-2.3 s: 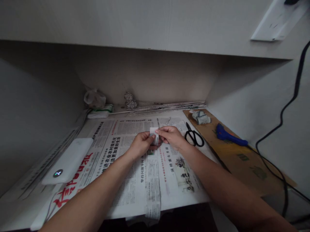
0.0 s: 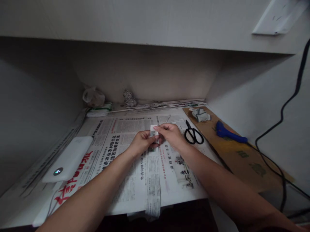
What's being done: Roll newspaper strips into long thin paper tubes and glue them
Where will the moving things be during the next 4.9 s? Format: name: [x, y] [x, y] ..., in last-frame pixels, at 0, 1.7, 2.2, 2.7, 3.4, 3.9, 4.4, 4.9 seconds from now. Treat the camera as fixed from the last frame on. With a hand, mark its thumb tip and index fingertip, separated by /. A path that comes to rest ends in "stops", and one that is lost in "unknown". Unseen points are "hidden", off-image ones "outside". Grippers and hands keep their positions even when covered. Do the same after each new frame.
newspaper strip rolled into a thin tube: [154, 139] hidden [154, 134] [153, 159] [154, 137] stops
left hand: [161, 136]/[161, 138] [206, 118]/[205, 110] [206, 116]/[202, 116] [177, 100]/[177, 93] [162, 133]/[161, 134] stops

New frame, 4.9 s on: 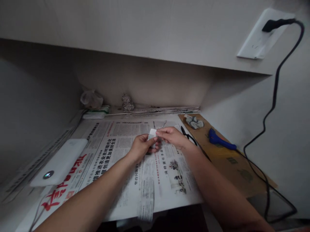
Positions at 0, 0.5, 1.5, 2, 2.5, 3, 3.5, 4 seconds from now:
newspaper strip rolled into a thin tube: [151, 143] [152, 144] [153, 144] [153, 144] [154, 143] [156, 145] stops
left hand: [159, 138]/[159, 139] [159, 139]/[160, 141] [160, 139]/[160, 141] [161, 141]/[162, 143] [162, 143]/[162, 144] [163, 144]/[163, 144] stops

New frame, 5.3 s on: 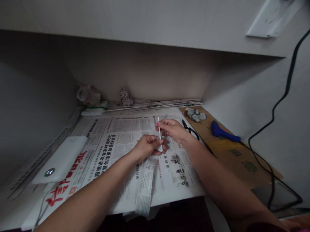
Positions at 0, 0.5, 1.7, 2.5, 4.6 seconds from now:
newspaper strip rolled into a thin tube: [160, 140] [160, 140] [159, 138] [159, 137] [155, 135]
left hand: [165, 140]/[166, 145] [166, 140]/[165, 146] [164, 138]/[165, 142] [165, 139]/[165, 144] [161, 135]/[162, 137]

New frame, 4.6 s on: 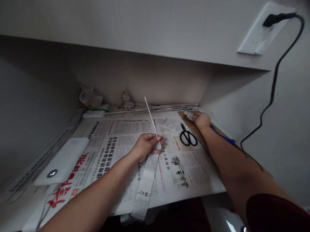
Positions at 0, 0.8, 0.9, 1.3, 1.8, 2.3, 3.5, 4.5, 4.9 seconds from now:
newspaper strip rolled into a thin tube: [157, 137] [160, 140] [160, 139] [161, 139] [164, 140] [163, 139] [161, 137] [161, 135] [161, 134]
left hand: [163, 138]/[163, 139] [166, 143]/[165, 146] [166, 144]/[166, 147] [165, 144]/[166, 147] [168, 148]/[169, 152] [167, 147]/[167, 149] stops

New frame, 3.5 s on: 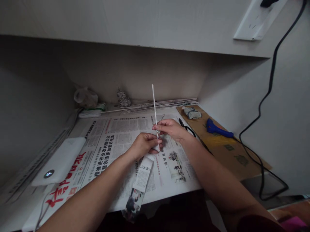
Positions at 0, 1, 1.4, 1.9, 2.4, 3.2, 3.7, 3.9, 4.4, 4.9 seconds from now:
newspaper strip rolled into a thin tube: [157, 133] [157, 132] [157, 130] [158, 129] [157, 127] [159, 125] [157, 124] [157, 122] [157, 120] [159, 117]

